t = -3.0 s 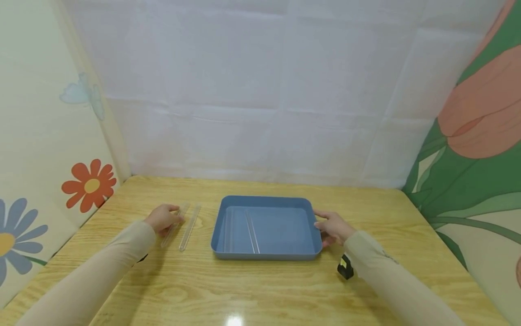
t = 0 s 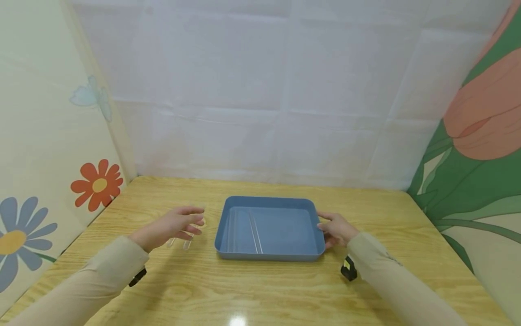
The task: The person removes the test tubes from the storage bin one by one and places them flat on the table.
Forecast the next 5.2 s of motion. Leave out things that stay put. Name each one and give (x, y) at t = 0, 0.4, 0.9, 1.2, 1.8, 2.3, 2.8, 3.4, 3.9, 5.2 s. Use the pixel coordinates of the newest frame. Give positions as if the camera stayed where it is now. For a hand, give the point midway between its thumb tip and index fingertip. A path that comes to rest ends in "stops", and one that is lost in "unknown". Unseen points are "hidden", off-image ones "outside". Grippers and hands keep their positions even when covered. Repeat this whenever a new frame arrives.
left hand: (195, 214) (203, 216) (213, 217) (217, 217) (223, 217) (229, 219) (233, 221) (238, 222) (246, 225) (245, 229)

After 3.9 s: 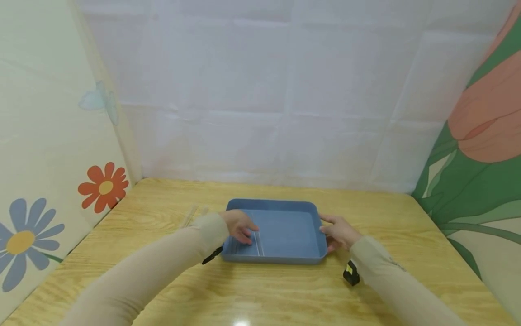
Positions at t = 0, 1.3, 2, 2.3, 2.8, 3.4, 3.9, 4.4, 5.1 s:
clear test tube: (258, 237) (252, 232) (247, 224) (241, 225) (232, 227) (216, 226) (202, 226) (190, 226) (176, 222)
left hand: (248, 227) (246, 231) (241, 213) (236, 212) (226, 214) (211, 214) (198, 215) (187, 215) (174, 211)

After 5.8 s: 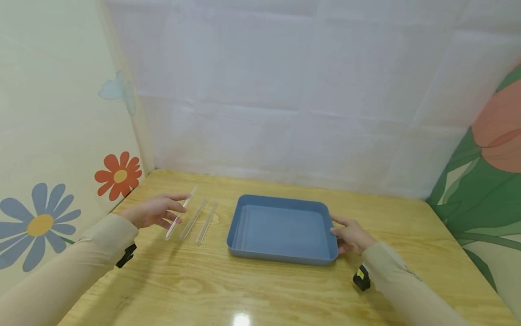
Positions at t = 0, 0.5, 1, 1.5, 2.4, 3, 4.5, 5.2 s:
left hand: (179, 202) (179, 201) (180, 201) (178, 205) (179, 208) (180, 208) (171, 208) (193, 209)

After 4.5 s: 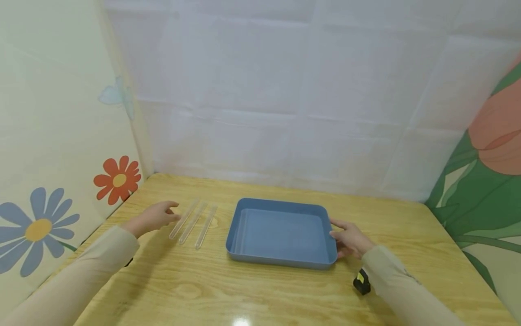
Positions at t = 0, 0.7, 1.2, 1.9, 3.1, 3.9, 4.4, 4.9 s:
clear test tube: (241, 232) (241, 232) (241, 232) (241, 232) (241, 232) (241, 232) (247, 231) (252, 230)
left hand: (170, 211) (192, 212) (214, 216) (241, 221) (249, 217) (250, 227) (247, 232) (248, 231)

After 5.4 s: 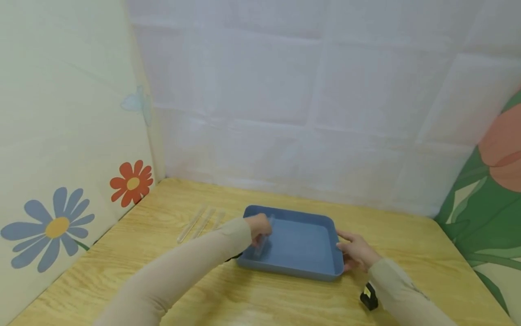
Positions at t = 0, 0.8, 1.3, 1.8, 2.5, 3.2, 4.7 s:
clear test tube: (265, 235) (246, 228) (230, 224) (214, 221) (195, 218) (185, 216) (182, 220)
left hand: (260, 231) (244, 219) (227, 215) (209, 211) (190, 210) (181, 209) (179, 211)

